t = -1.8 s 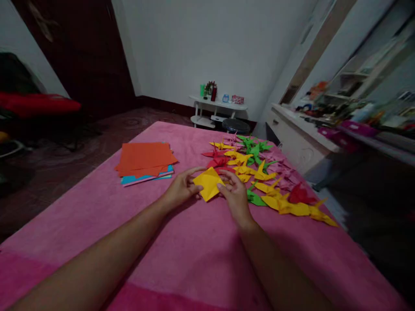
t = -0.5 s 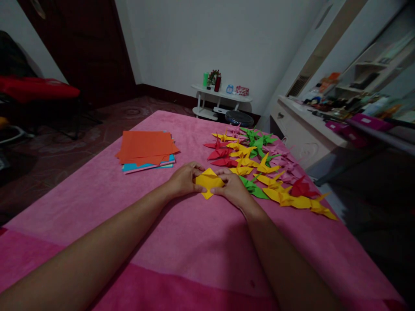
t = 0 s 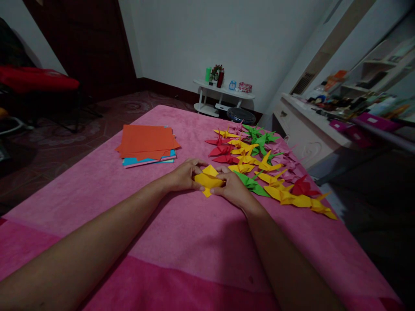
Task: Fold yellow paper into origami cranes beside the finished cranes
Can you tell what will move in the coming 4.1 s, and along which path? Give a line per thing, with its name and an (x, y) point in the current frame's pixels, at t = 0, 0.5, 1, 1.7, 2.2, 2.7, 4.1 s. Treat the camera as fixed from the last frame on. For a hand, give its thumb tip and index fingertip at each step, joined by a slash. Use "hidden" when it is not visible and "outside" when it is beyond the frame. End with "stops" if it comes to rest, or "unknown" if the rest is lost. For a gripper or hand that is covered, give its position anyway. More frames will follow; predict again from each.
left hand: (205, 191)/(207, 182) (206, 186)/(204, 181) (203, 187)/(207, 184) (202, 187)/(204, 191) (194, 185)/(202, 188) (206, 195)/(207, 186) (205, 187)/(209, 182)
right hand: (211, 191)/(208, 185) (211, 189)/(211, 189) (213, 189)/(212, 184) (216, 189)/(213, 194) (220, 187)/(213, 184) (216, 190)/(210, 183) (213, 188)/(209, 191)

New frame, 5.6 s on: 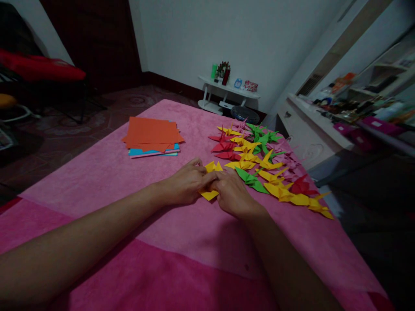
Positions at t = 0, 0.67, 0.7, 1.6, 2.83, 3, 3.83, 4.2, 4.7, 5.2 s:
partly folded yellow origami paper: (211, 180) (213, 173) (213, 173) (212, 166) (209, 167) (209, 169) (218, 163) (209, 181) (209, 182) (207, 176)
left hand: (204, 188)/(216, 181) (208, 182)/(216, 164) (208, 182)/(216, 163) (213, 179)/(218, 147) (211, 168)/(216, 147) (210, 169)/(217, 149) (210, 176)/(220, 175) (207, 190)/(208, 191) (206, 194)/(209, 192) (205, 199)/(212, 198)
right hand: (212, 191)/(205, 191) (213, 182)/(208, 175) (212, 183)/(208, 174) (214, 170)/(214, 160) (215, 169)/(214, 171) (214, 170)/(214, 173) (225, 172)/(217, 158) (230, 177)/(215, 175) (225, 176)/(214, 175) (223, 181)/(211, 181)

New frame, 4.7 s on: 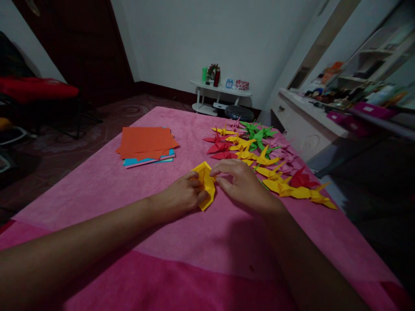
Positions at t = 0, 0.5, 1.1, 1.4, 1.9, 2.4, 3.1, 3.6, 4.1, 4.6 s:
partly folded yellow origami paper: (206, 185) (203, 179) (203, 177) (203, 179) (202, 179) (202, 176) (203, 177) (203, 175) (206, 172) (200, 178)
left hand: (204, 198)/(208, 195) (204, 203)/(210, 201) (202, 209)/(210, 207) (202, 211)/(213, 209) (198, 212)/(211, 206) (196, 213)/(209, 204) (204, 212)/(215, 202) (203, 213)/(218, 203) (181, 169)/(185, 156) (197, 199)/(200, 166)
right hand: (221, 177)/(210, 178) (219, 183)/(207, 183) (220, 183)/(209, 184) (218, 184)/(209, 185) (217, 187)/(208, 190) (219, 193)/(204, 193) (217, 202)/(206, 192) (215, 203)/(205, 190) (217, 176)/(217, 175) (219, 181)/(211, 182)

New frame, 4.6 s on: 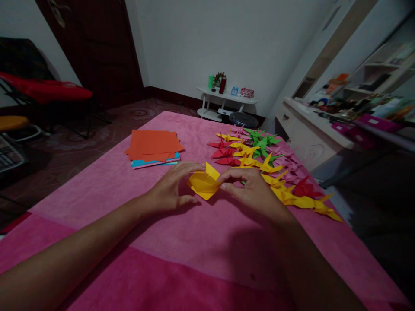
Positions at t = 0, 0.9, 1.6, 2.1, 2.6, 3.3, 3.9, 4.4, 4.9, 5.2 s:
partly folded yellow origami paper: (205, 182) (203, 189) (200, 189) (198, 193) (198, 193) (200, 190) (201, 186) (202, 190) (203, 192) (202, 194)
left hand: (201, 203)/(205, 170) (202, 201)/(203, 200) (200, 206)/(201, 205) (199, 199)/(194, 203) (200, 197)/(196, 203) (203, 201)/(201, 204) (206, 199)/(208, 201) (200, 205)/(202, 204) stops
right hand: (223, 186)/(216, 186) (218, 193)/(204, 184) (207, 199)/(203, 199) (205, 191)/(204, 194) (204, 192)/(203, 194) (212, 194)/(206, 195) (216, 191)/(212, 192) (213, 204)/(208, 205) (210, 205)/(204, 204) (212, 200)/(205, 202)

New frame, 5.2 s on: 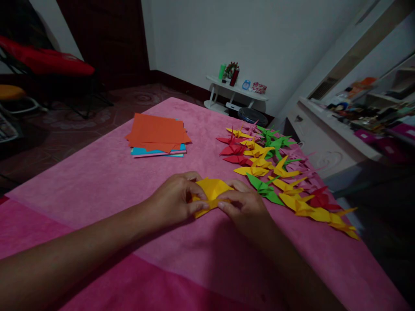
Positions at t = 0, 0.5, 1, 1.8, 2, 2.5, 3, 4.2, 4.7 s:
partly folded yellow origami paper: (210, 194) (212, 197) (213, 198) (213, 200) (214, 200) (215, 200) (216, 197) (216, 204) (217, 204)
left hand: (209, 205)/(209, 207) (208, 208)/(211, 202) (210, 208)/(220, 204) (214, 207)/(209, 207) (214, 203)/(209, 205) (213, 209)/(210, 210) (217, 212)/(209, 212) (214, 215)/(212, 216) (211, 209)/(211, 211)
right hand: (220, 202)/(212, 204) (218, 206)/(217, 207) (216, 206)/(215, 208) (221, 205)/(219, 212) (220, 203)/(219, 211) (223, 212)/(217, 214) (222, 207)/(219, 214) (220, 213)/(220, 223) (223, 212)/(221, 223)

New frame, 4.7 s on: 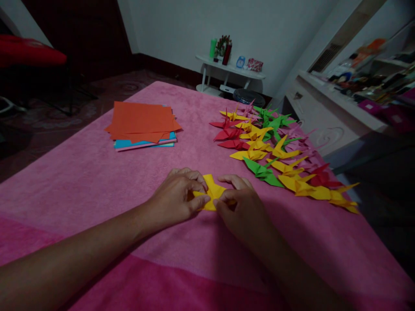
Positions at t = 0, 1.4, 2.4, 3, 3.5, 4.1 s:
partly folded yellow origami paper: (212, 193) (209, 191) (208, 166) (207, 169) (206, 182) (210, 198)
left hand: (207, 198)/(207, 200) (209, 201)/(205, 201) (200, 170)/(188, 148) (206, 172)/(200, 153) (206, 177)/(205, 159) (216, 193)/(213, 176)
right hand: (219, 200)/(217, 211) (215, 191)/(215, 202) (221, 171)/(225, 156) (212, 185)/(206, 172) (229, 175)/(229, 160) (216, 186)/(219, 168)

